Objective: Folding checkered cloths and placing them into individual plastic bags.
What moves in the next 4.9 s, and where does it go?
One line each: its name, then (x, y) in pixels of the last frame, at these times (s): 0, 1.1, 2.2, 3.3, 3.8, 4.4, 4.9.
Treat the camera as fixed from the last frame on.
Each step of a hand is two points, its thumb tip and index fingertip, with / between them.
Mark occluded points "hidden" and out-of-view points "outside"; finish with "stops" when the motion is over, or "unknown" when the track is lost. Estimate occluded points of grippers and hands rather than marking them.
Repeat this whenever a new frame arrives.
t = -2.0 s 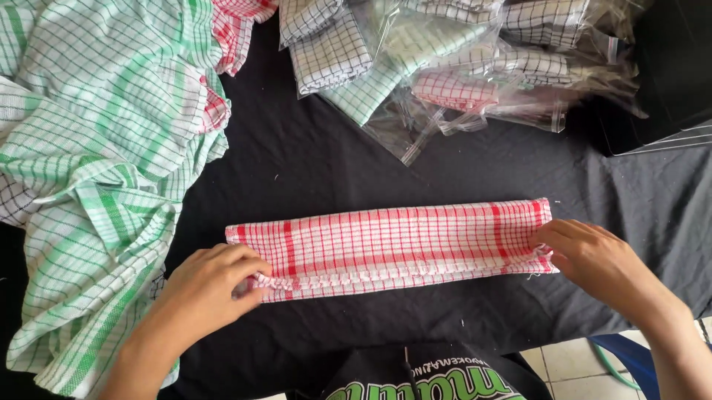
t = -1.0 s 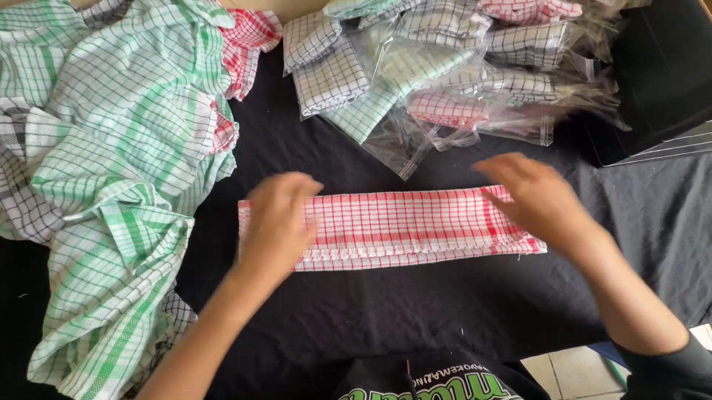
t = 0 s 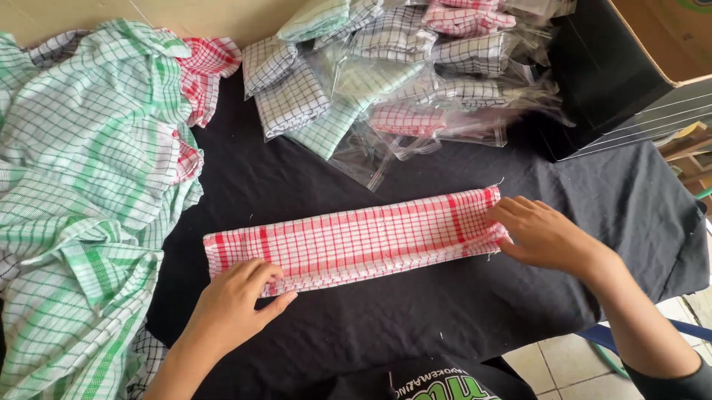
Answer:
red and white checkered cloth: (356, 243) (359, 244) (368, 238) (390, 236) stops
left hand: (286, 297)/(281, 280) (229, 254)/(206, 254) (403, 261)/(392, 197) (328, 214)/(328, 200) (326, 228)/(330, 200) (389, 273)/(380, 212) (336, 235)/(305, 185)
right hand: (498, 242)/(495, 224) (393, 242)/(380, 203) (412, 219)/(394, 208) (445, 218)/(446, 217) (447, 211)/(449, 206) (402, 239)/(403, 196) (402, 243)/(405, 197)

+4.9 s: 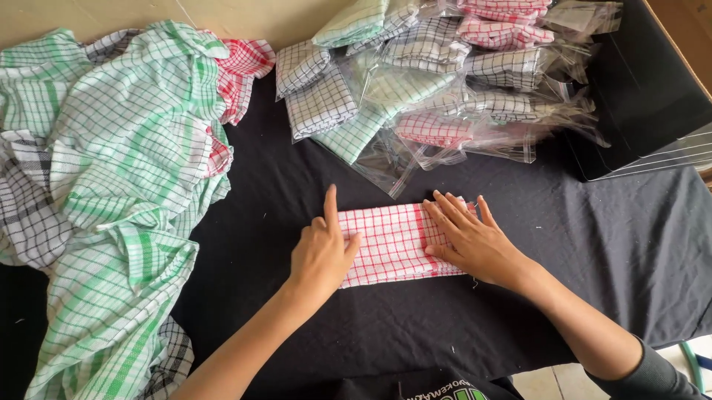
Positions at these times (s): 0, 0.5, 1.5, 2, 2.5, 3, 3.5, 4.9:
red and white checkered cloth: (406, 242) (405, 242) (383, 248) stops
left hand: (356, 239)/(330, 188) (351, 251)/(328, 203) (411, 257)/(416, 206) (413, 268)/(423, 234) stops
right hand: (422, 252)/(427, 206) (422, 249)/(426, 204) (412, 291)/(403, 257) (423, 247)/(423, 248) (474, 178)/(479, 158) (505, 144)/(507, 140) (518, 146)/(536, 136) (531, 161)/(548, 171)

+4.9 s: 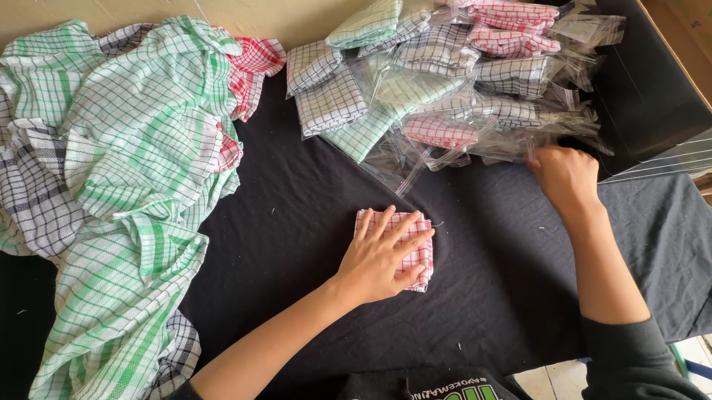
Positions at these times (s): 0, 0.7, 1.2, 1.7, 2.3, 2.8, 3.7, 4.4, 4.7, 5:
red and white checkered cloth: (394, 249) (391, 251) (391, 250) (391, 250) (391, 250) (391, 250) (398, 247) (430, 233) (442, 224) (455, 202)
clear plastic bag: (518, 144) (488, 195) (459, 212) (422, 176) (420, 184) (384, 216) (261, 306) (321, 244) stops
left hand: (423, 268)/(433, 231) (416, 251)/(414, 210) (397, 230)/(396, 221) (351, 196)/(350, 196) (357, 203)/(351, 200) (335, 226)/(342, 216) (326, 272)/(334, 224) (345, 218)/(346, 197) (366, 251)/(368, 220) (375, 254)/(361, 235)
right hand: (533, 165)/(550, 175) (526, 209)/(512, 207) (504, 223)/(489, 225) (465, 201)/(458, 194) (443, 218)/(443, 202) (429, 227)/(431, 214) (416, 251)/(415, 218) (444, 231)/(443, 206) (457, 213)/(456, 206) (481, 191)/(478, 186)

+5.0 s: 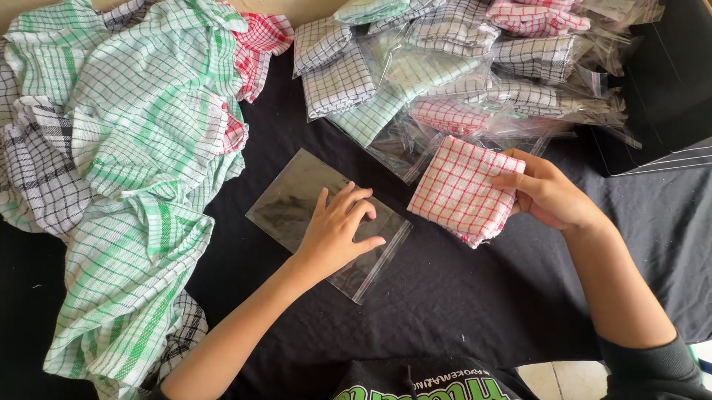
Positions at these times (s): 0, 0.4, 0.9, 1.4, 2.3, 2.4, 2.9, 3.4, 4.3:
red and white checkered cloth: (466, 191) (437, 216) (429, 226) (429, 216) (402, 265) (403, 266) (400, 259) (406, 256) (404, 224)
clear plastic bag: (328, 224) (323, 220) (321, 215) (315, 213) (307, 230) (308, 230) (312, 228) (321, 228) (324, 163)
left hand: (381, 242)/(367, 222) (384, 234)/(365, 223) (375, 223)/(360, 223) (371, 211)/(358, 214) (370, 207)/(358, 215) (373, 210)/(361, 217) (381, 219)/(370, 224) (395, 233)/(384, 236) (388, 223)/(376, 185)
right hand: (494, 180)/(492, 174) (459, 197)/(447, 191) (444, 208)/(441, 196) (449, 200)/(445, 185) (420, 250)/(407, 242) (420, 255)/(407, 245) (422, 244)/(411, 236) (418, 235)/(406, 221) (424, 214)/(415, 206)

